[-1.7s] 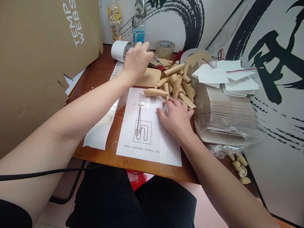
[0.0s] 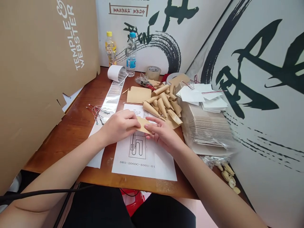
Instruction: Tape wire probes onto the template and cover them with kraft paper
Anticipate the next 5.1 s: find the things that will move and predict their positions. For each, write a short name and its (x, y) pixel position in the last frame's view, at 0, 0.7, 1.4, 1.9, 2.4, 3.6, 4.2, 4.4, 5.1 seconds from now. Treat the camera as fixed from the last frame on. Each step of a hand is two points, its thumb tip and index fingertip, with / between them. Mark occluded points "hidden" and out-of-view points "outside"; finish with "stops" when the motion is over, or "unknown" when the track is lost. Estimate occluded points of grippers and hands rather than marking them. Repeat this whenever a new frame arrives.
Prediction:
flat rectangular kraft paper sheet: (144, 125) (138, 133) (144, 133) (148, 135) (140, 142) (145, 148) stops
left hand: (137, 126)/(138, 128) (135, 127)/(133, 121) (132, 124)/(135, 119) (138, 125)/(131, 128) (138, 130)/(132, 129) (136, 137)/(135, 133) stops
right hand: (142, 125)/(145, 119) (145, 128)/(152, 124) (142, 130)/(140, 126) (143, 128)/(142, 121) (142, 134)/(148, 130) (146, 141)/(152, 142) (146, 139)/(154, 144) stops

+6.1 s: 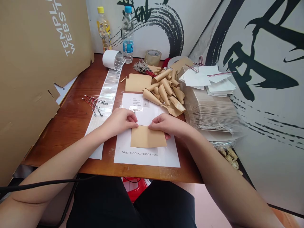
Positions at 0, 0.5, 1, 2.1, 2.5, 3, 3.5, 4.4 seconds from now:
flat rectangular kraft paper sheet: (149, 136) (148, 136) (151, 138) (147, 137) (145, 138) (144, 140) stops
left hand: (138, 126)/(136, 124) (137, 125)/(137, 125) (142, 141)/(147, 136) (130, 125)/(132, 127) (132, 129)/(133, 131) (131, 141)/(134, 145) stops
right hand: (148, 130)/(157, 131) (149, 130)/(157, 131) (150, 131)/(159, 130) (159, 144)/(163, 134) (148, 137)/(152, 137) (142, 140)/(145, 144) (142, 140)/(146, 141) (143, 139)/(147, 141)

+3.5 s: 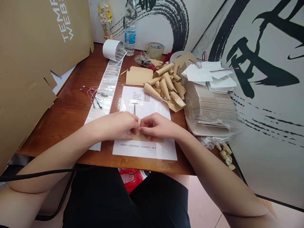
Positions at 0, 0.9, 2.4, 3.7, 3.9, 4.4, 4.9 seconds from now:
left hand: (129, 135)/(132, 138) (130, 135)/(133, 138) (127, 135)/(127, 141) (127, 134)/(124, 141) (127, 134)/(125, 140) (128, 135)/(125, 141) (128, 136)/(127, 141)

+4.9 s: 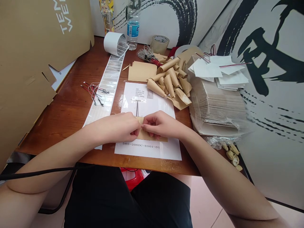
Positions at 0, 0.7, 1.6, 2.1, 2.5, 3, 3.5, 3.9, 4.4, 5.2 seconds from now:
left hand: (130, 134)/(130, 140) (132, 136)/(131, 137) (129, 132)/(127, 137) (130, 130)/(129, 132) (130, 132)/(130, 132) (130, 132)/(130, 133) (130, 132)/(131, 132) (129, 132)/(131, 133) (129, 131)/(128, 132) (129, 131)/(127, 132)
right hand: (143, 129)/(149, 132) (143, 128)/(148, 132) (143, 128)/(148, 132) (138, 137)/(141, 137) stops

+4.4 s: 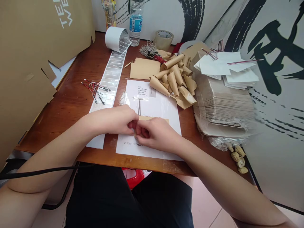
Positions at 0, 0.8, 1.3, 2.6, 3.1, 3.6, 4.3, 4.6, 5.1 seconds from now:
left hand: (130, 131)/(130, 131) (131, 131)/(129, 131) (131, 131)/(129, 131) (130, 130)/(129, 131) (131, 130)/(130, 131) (130, 130)/(129, 131) (131, 131)/(129, 131) (131, 130)/(130, 131) (131, 135)/(128, 139)
right hand: (140, 137)/(141, 136) (140, 136)/(141, 136) (140, 136)/(140, 136) (140, 135)/(140, 136) (140, 136)/(140, 136) (140, 136)/(140, 136) (140, 136)/(140, 135) (140, 135)/(141, 135) (147, 122)/(148, 124)

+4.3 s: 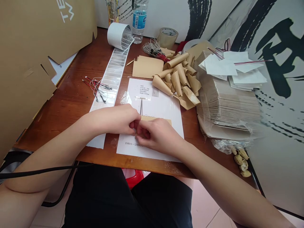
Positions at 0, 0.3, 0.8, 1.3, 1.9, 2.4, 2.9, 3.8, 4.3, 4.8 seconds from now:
left hand: (132, 131)/(130, 131) (132, 130)/(131, 131) (133, 135)/(129, 139) (136, 131)/(128, 138) (136, 132)/(129, 137) (133, 133)/(130, 138) (131, 134)/(130, 139) (134, 135)/(131, 138) (132, 131)/(131, 134) (131, 128)/(127, 130)
right hand: (141, 136)/(141, 135) (142, 135)/(142, 135) (149, 122)/(150, 124) (151, 119)/(152, 121) (151, 119)/(152, 122) (152, 119)/(152, 121) (151, 119)/(151, 122) (151, 120)/(151, 122) (150, 124)/(149, 125) (142, 137)/(140, 139)

